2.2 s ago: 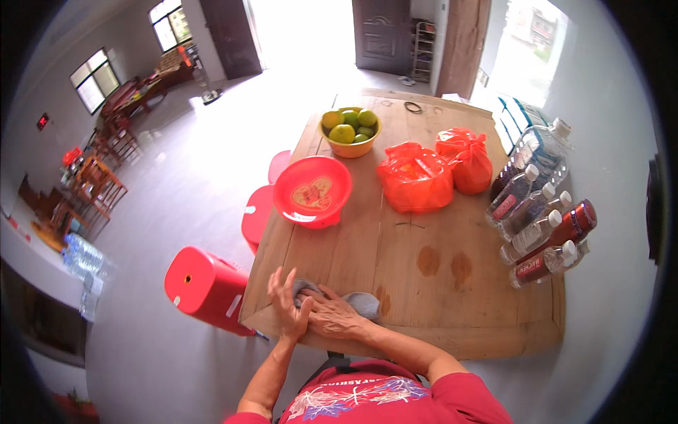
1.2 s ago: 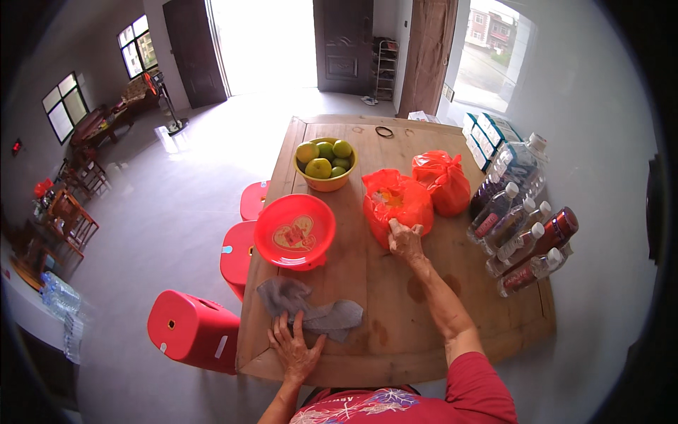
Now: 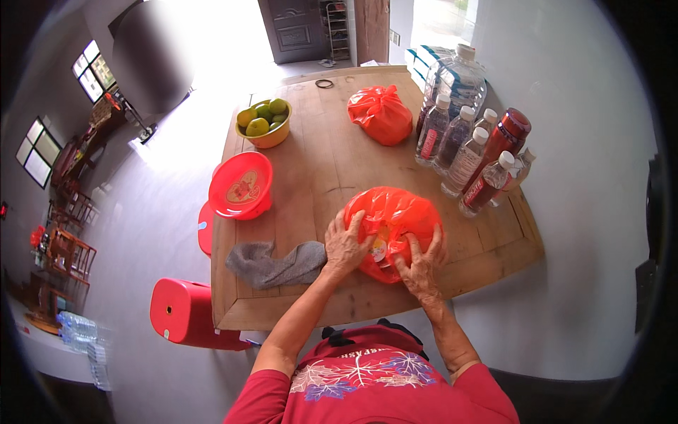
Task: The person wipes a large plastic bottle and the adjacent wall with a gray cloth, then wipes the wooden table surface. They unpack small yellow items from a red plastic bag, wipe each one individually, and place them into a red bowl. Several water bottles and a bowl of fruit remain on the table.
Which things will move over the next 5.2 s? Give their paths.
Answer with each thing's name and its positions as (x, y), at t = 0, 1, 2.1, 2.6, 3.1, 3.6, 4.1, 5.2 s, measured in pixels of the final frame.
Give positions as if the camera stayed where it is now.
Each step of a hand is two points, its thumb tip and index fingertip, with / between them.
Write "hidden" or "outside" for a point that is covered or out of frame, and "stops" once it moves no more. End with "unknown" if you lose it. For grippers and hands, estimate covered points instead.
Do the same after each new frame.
gray cloth: (275, 267) (275, 267) (430, 262) (425, 241) (348, 235) (339, 242) (326, 257) (306, 265)
open red plastic bag: (394, 231) (369, 181) stops
small yellow jelly cup: (379, 249) (379, 249) (367, 190) (346, 212) (336, 248) hidden hidden (314, 246)
left hand: (373, 237)/(360, 212) (341, 210)/(331, 189) (367, 202)/(366, 188) (364, 213)/(351, 194) (348, 253)/(332, 228) (356, 265)/(328, 228) (339, 276)/(314, 243) (289, 251)/(301, 238)
right hand: (400, 253)/(411, 235) (391, 200)/(393, 187) (417, 273)/(418, 261) (419, 237)/(424, 230) (339, 213)/(338, 217) (337, 255)/(337, 242) (324, 273)/(318, 263) (306, 282)/(301, 271)

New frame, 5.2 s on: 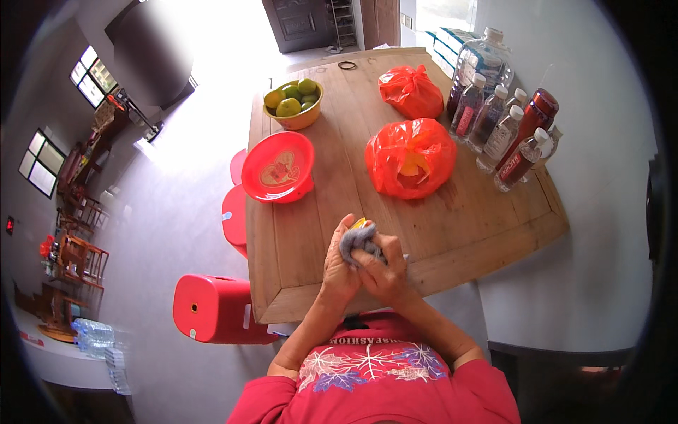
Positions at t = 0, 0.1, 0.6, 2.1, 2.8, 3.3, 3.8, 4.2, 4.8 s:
gray cloth: (359, 245) (364, 258) (366, 257) (344, 235) (348, 212) (388, 273) (324, 264) (378, 254) (368, 284)
shallow red bowl with printed design: (278, 166) (278, 166) (278, 166) (278, 166) (294, 168) (328, 242) (319, 244) stops
small yellow jelly cup: (360, 226) (351, 238) (345, 244) (305, 252) (272, 257) (288, 255) (314, 262) (336, 267) (317, 255)
left hand: (340, 231)/(351, 217) (333, 234)/(345, 222) (344, 243)/(345, 223) (285, 234)/(292, 237) (250, 245)/(261, 244) (277, 246)/(283, 242) (325, 250)/(344, 242) (311, 253)/(332, 248) (295, 240)/(313, 238)
right hand: (362, 262)/(359, 250) (364, 273)/(360, 262) (364, 251)/(366, 238) (321, 197)/(336, 207) (336, 186)/(338, 185) (368, 234)/(370, 246) (333, 249)/(333, 242) (392, 213)/(382, 215) (363, 260)/(361, 253)

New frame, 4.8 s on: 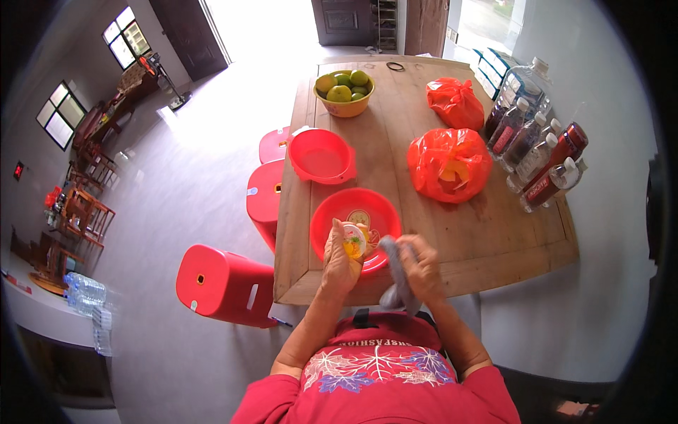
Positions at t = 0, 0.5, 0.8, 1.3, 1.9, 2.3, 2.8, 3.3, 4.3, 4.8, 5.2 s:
gray cloth: (398, 276) (413, 263) (417, 266) (421, 272) (468, 250) (465, 250) (468, 247) (439, 240) (450, 256) (432, 270) (430, 239)
small yellow jelly cup: (353, 241) (359, 236) (359, 213) (352, 209) stops
small yellow jelly cup: hidden hidden hidden hidden hidden hidden (434, 207) (432, 215) (425, 234) (422, 227) hidden
left hand: (333, 222)/(350, 224) (371, 231)/(355, 221) (361, 205)/(358, 203) (353, 209)/(336, 196) (448, 189)/(446, 181) (459, 203)/(449, 188) (451, 210)/(428, 194) (441, 238)/(434, 221) (439, 247)/(422, 221) (413, 221)/(424, 215) (413, 216)/(422, 217)
right hand: (397, 251)/(396, 244) (417, 231)/(416, 226) (423, 236)/(422, 231) (427, 243)/(428, 236) (473, 226)/(476, 220) (467, 229)/(470, 221) (474, 223)/(474, 216) (439, 235)/(442, 221) (465, 212)/(459, 208) (438, 249)/(438, 237) (434, 242)/(433, 228)

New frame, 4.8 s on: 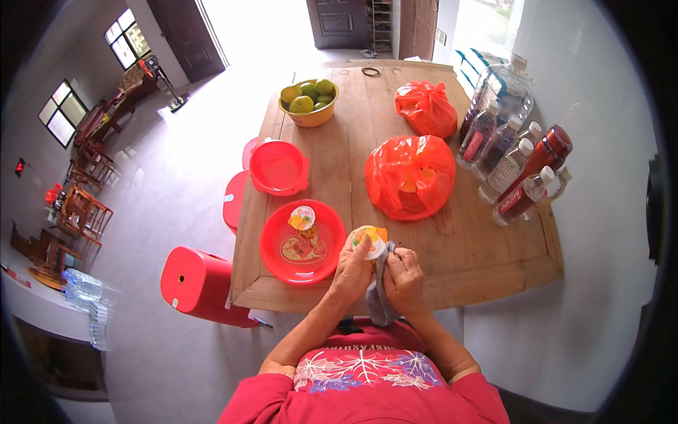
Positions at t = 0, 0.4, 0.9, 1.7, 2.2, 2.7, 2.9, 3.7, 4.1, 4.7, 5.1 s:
gray cloth: (380, 286) (373, 255) (374, 262) (394, 276) (390, 286) (374, 297) (392, 281) (385, 285) (387, 277) (392, 281) (396, 289)
small yellow jelly cup: (370, 242) hidden hidden (374, 259) (376, 263) (370, 256) (370, 254) (375, 254) (378, 254) (379, 268) (380, 277)
left hand: (359, 235)/(374, 229) (360, 230)/(372, 231) (360, 231)/(370, 235) (397, 274)/(375, 233) (399, 281)/(367, 226) (348, 234)/(364, 243) (350, 233)/(369, 240) (390, 267)/(382, 225) (371, 250)/(375, 231) (390, 271)/(382, 231) (397, 292)/(385, 250)
right hand: (388, 265)/(389, 252) (378, 258)/(377, 244) (378, 251)/(376, 237) (392, 251)/(388, 242) (394, 256)/(390, 243) (378, 283)/(377, 271) (398, 258)/(399, 242) (385, 258)/(385, 246) (390, 259)/(395, 244) (393, 247)/(396, 239) (385, 255)/(379, 251)

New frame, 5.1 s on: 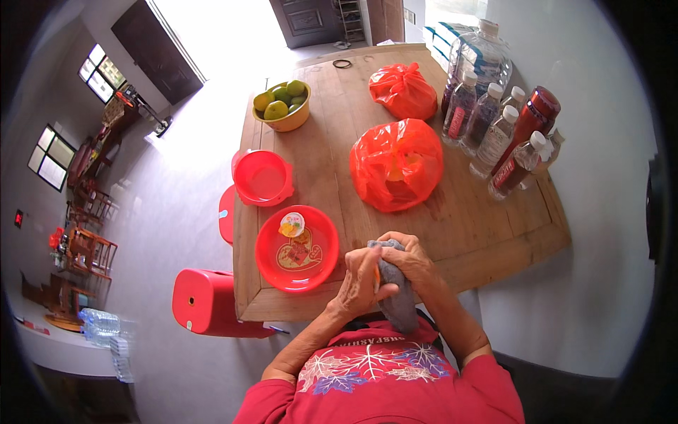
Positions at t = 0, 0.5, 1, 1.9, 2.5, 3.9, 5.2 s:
gray cloth: (395, 284) (376, 273) (365, 262) (376, 272) (372, 270) (385, 282) (431, 267)
small yellow jelly cup: (376, 275) (352, 257) (348, 255) (362, 241) (361, 234) (281, 252) (277, 247)
left hand: (397, 286)/(376, 247) (337, 246)/(353, 238) (332, 246)/(352, 225) (350, 235)/(369, 232) (342, 238)/(363, 234) (292, 252)/(268, 240) (391, 177)/(387, 162)
right hand: (378, 251)/(372, 247) (374, 247)/(371, 231) (372, 263)/(366, 247) (375, 243)/(379, 230) (371, 253)/(374, 239) (384, 250)/(388, 246) (432, 240)/(435, 227)

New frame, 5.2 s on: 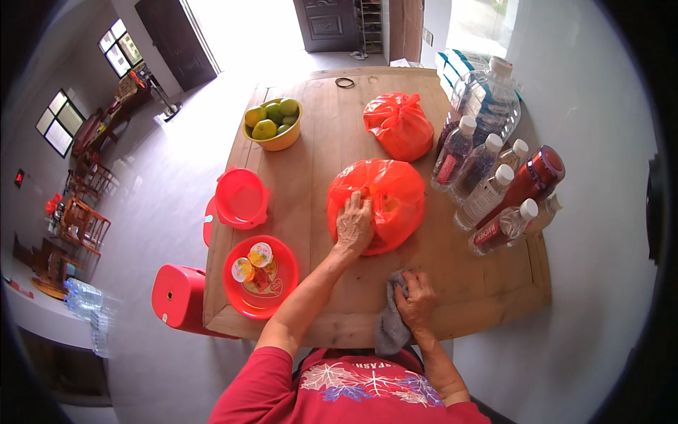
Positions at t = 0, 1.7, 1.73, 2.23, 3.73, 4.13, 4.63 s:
gray cloth: (393, 313) (355, 313) (355, 312) (327, 322) (358, 324) (347, 333) (341, 338)
small yellow jelly cup: hidden hidden hidden hidden (339, 302) (331, 305) (322, 309)
left hand: (369, 215)/(367, 198) (334, 277)/(357, 267) (332, 277)/(353, 267) (323, 284)/(339, 277) (329, 280)/(344, 280) (325, 297)/(333, 293) (308, 294)/(319, 290)
right hand: (399, 286)/(404, 274) (349, 283)/(348, 270) (350, 280)/(348, 268) (329, 303)/(324, 289) (352, 299)/(348, 289) (346, 323)/(335, 315) (342, 327)/(332, 317)

